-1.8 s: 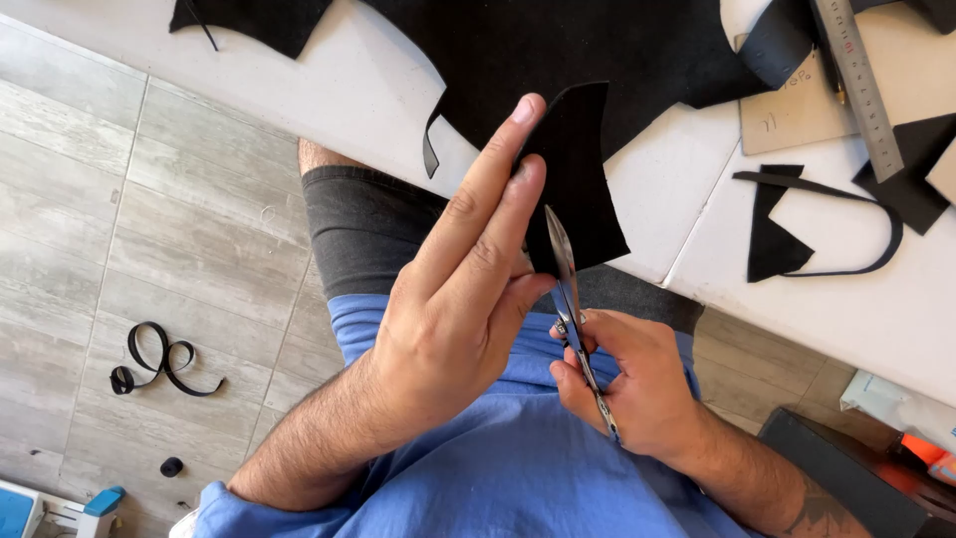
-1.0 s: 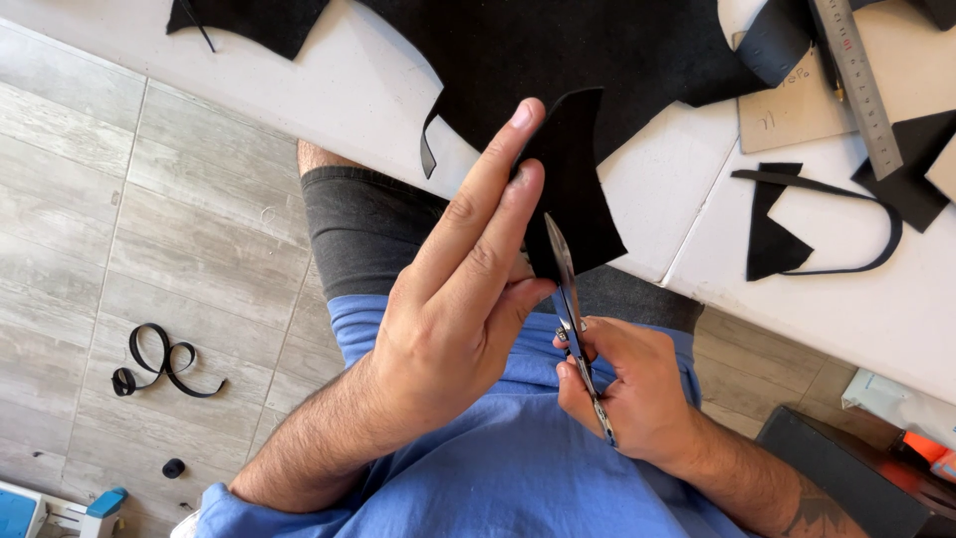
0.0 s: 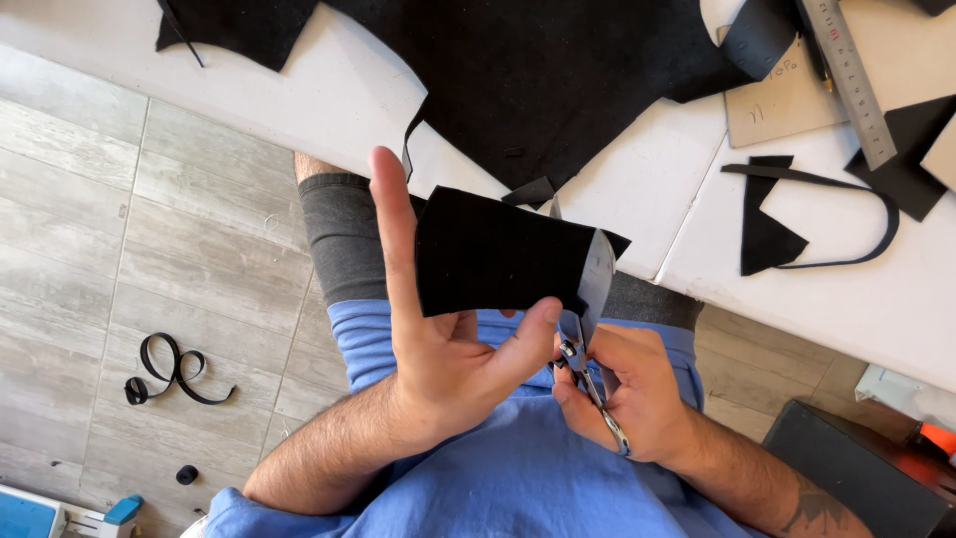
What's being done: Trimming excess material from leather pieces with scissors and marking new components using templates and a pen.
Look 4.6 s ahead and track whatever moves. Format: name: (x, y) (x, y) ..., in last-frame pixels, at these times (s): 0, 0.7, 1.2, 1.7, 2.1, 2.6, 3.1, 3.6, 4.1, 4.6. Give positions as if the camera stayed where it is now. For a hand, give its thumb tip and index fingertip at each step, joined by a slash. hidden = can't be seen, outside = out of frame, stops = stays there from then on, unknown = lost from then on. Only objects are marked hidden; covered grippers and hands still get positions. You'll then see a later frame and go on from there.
large metal scissors: (580, 336) (591, 334) (590, 335) (588, 329) (589, 325) (587, 328) (598, 327) (612, 319) (730, 293) (698, 297)
small black leather panel: (505, 254) (521, 262) (522, 263) (519, 261) (522, 261) (518, 265) (534, 268) (508, 250) (599, 282) (596, 278)
left hand: (549, 289)/(369, 168) (568, 294)/(390, 179) (568, 294)/(395, 178) (574, 261)/(411, 153) (576, 265)/(420, 155) (577, 270)/(423, 157) (582, 277)/(446, 158) (553, 262)/(433, 150) (601, 307)/(517, 163) (581, 295)/(580, 239)
right hand: (558, 376)/(559, 366) (567, 370)/(596, 384) (569, 375)/(593, 386) (558, 367)/(558, 356) (571, 359)/(570, 352) (563, 361)/(568, 360) (576, 350)/(596, 360) (577, 345)/(586, 344) (644, 340)/(663, 293) (616, 341)/(637, 295)

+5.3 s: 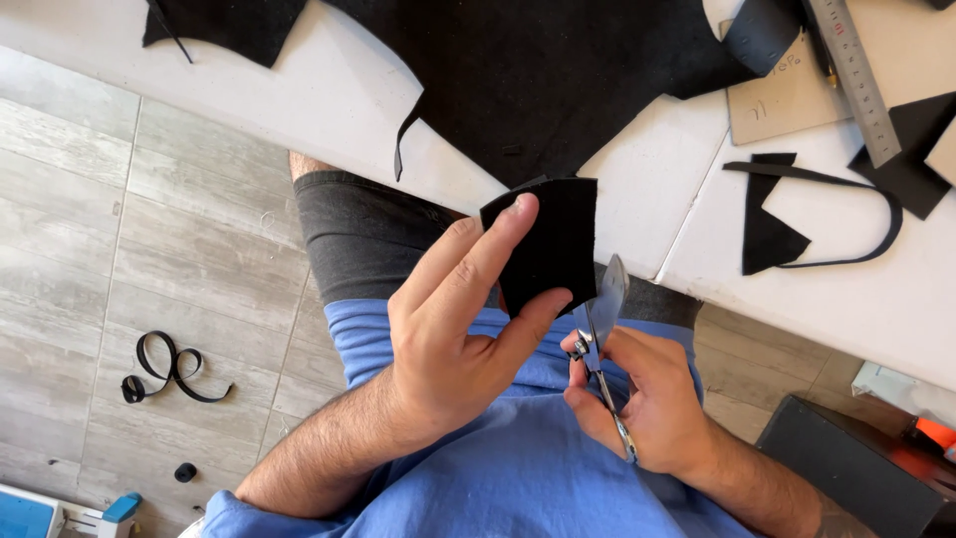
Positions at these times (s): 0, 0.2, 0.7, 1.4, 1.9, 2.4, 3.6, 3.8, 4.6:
large metal scissors: (593, 344) (594, 338) (596, 336) (601, 338) (606, 335) (605, 336) (614, 337) (613, 341) (622, 335)
small black leather panel: (550, 244) (551, 244) (556, 247) (563, 245) (573, 265) (572, 262) (583, 276) (583, 282) (592, 288)
left hand: (565, 273)/(518, 205) (566, 277)/(522, 207) (570, 282)/(530, 209) (578, 283)/(534, 200) (582, 300)/(550, 221) (584, 298)/(548, 219) (590, 312)/(561, 231) (596, 318)/(571, 238) (597, 324)/(574, 247)
right hand: (568, 382)/(567, 353) (568, 375)/(568, 346) (571, 371)/(571, 345) (588, 369)/(583, 359) (580, 365)/(590, 370) (588, 363)/(582, 347) (594, 358)/(609, 373) stops

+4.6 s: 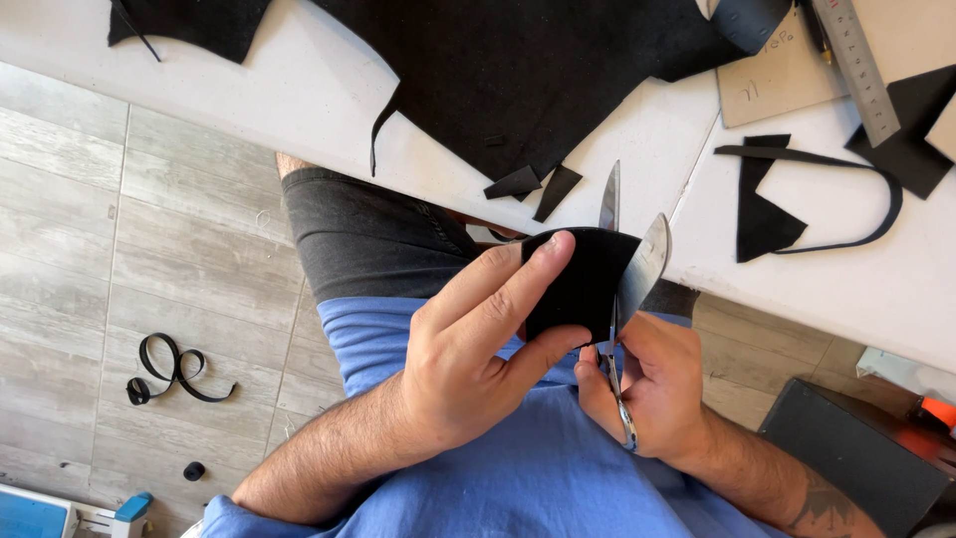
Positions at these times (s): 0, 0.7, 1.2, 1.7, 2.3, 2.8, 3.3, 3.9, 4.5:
large metal scissors: (614, 329) (611, 326) (616, 326) (594, 337) (587, 346) stops
small black leather panel: (578, 284) (571, 285) (575, 296) (543, 291) (539, 300) (538, 302) (535, 304) (531, 313) (529, 320)
left hand: (585, 320)/(558, 243) (576, 323)/(554, 244) (563, 307)/(515, 208) (541, 254)/(534, 249) (542, 270)/(523, 287) (540, 275)/(523, 288) (541, 277)/(523, 287) (542, 286)/(525, 291) (547, 295)/(527, 303)
right hand: (586, 349)/(607, 366) (587, 348)/(602, 356) (586, 351)/(618, 367) (563, 379)/(561, 352) (569, 391)/(563, 362) (572, 390)/(564, 358) (576, 381)/(578, 369) (573, 392)/(569, 372) (574, 379)/(574, 364)

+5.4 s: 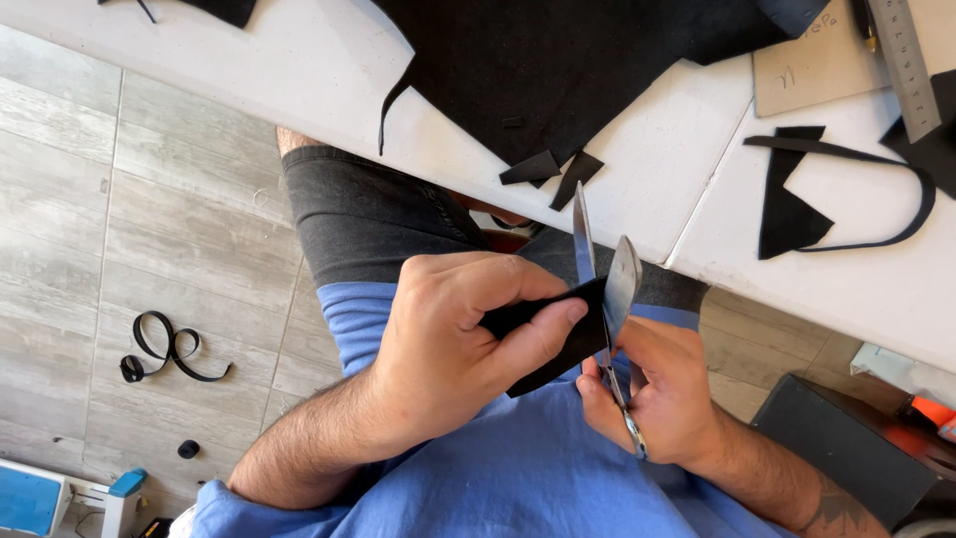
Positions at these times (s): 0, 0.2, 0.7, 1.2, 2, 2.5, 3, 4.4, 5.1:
large metal scissors: (608, 344) (606, 344) (601, 340) (608, 342) (618, 308) (641, 299) (636, 295) (686, 331) (694, 322)
small black leather panel: (553, 329) (551, 326) (550, 305) (564, 335) (600, 366) (643, 357) (645, 356) (573, 297) (545, 128)
left hand: (577, 302)/(557, 307) (572, 298)/(555, 307) (585, 290)/(567, 284) (576, 294)/(564, 308) (591, 307)/(560, 334) (620, 302)/(571, 344) (618, 300)/(571, 340) (548, 241)/(489, 292) (488, 112)/(449, 91)
right hand: (582, 365)/(613, 378) (587, 365)/(607, 377) (592, 364)/(588, 357) (583, 377)/(606, 376) (590, 373)/(619, 381) (578, 378)/(608, 385) (581, 374)/(615, 380) (634, 354)/(635, 326) (645, 348)/(647, 325)

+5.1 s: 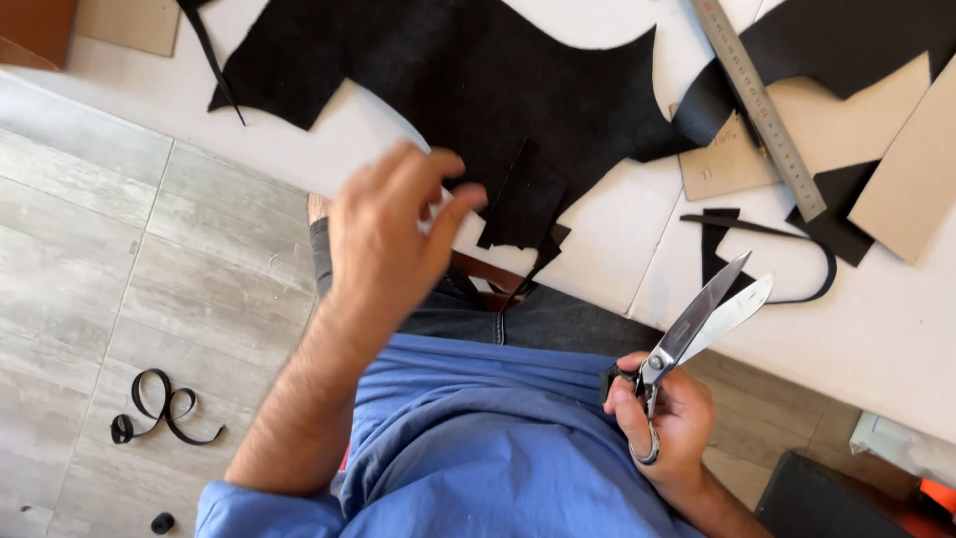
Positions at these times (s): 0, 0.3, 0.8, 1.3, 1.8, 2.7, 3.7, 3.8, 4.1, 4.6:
large metal scissors: (659, 362) (669, 379) (871, 384) outside outside outside outside stops
small black leather panel: (526, 202) (526, 202) (508, 130) outside outside outside outside stops
steel ruler: (757, 102) (757, 102) (757, 102) (757, 102) (757, 102) (757, 102) (814, 21) (818, 26) (788, 24) (703, 35)
left hand: (486, 188)/(460, 174) (511, 238)/(480, 219) (504, 146)/(518, 152) (484, 176)/(527, 194) outside outside outside outside outside outside
right hand: (620, 385)/(621, 366) (621, 407)/(644, 360) (791, 387)/(823, 366) (878, 317)/(923, 293) (877, 302)/(919, 281) outside outside outside outside outside

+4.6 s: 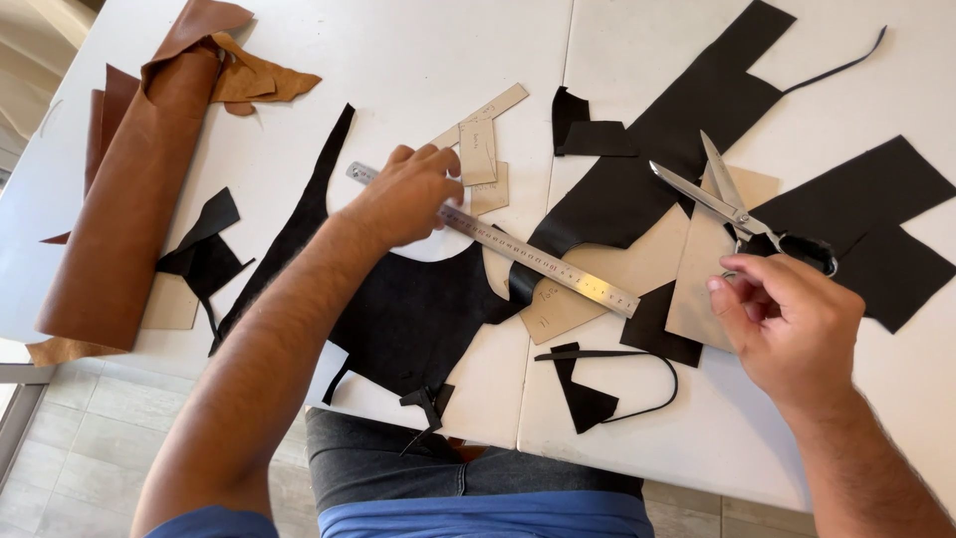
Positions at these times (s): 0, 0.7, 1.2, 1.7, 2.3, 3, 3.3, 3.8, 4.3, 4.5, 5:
rectangular cardboard template: (478, 151) (479, 128) (498, 284) (477, 375) (341, 339) (409, 337) (409, 324) (418, 315) (395, 301) (381, 306) (370, 308)
small black leather scraps: (429, 402) (429, 402) (429, 402) (429, 402) (429, 402) (429, 402) (452, 394) (498, 379) (482, 381) (464, 388) (464, 388)
left hand: (436, 225)/(460, 209) (475, 152)/(481, 96) (476, 285)/(460, 318) (439, 390)/(439, 373) (304, 368)/(306, 347) (362, 362)/(363, 349) (366, 354)/(362, 339) (407, 353)/(382, 320) (361, 326)/(364, 322) (339, 332)/(351, 330) (327, 336)/(342, 331)
right hand: (720, 275)/(727, 270) (713, 275)/(719, 268) (682, 285)/(685, 280) (659, 291)/(663, 280) (566, 347)/(571, 335) (477, 438)/(461, 411) (398, 451)/(391, 415) (502, 382)/(508, 350) (500, 377)/(503, 355) (479, 393)/(482, 366) (392, 520)/(379, 486)

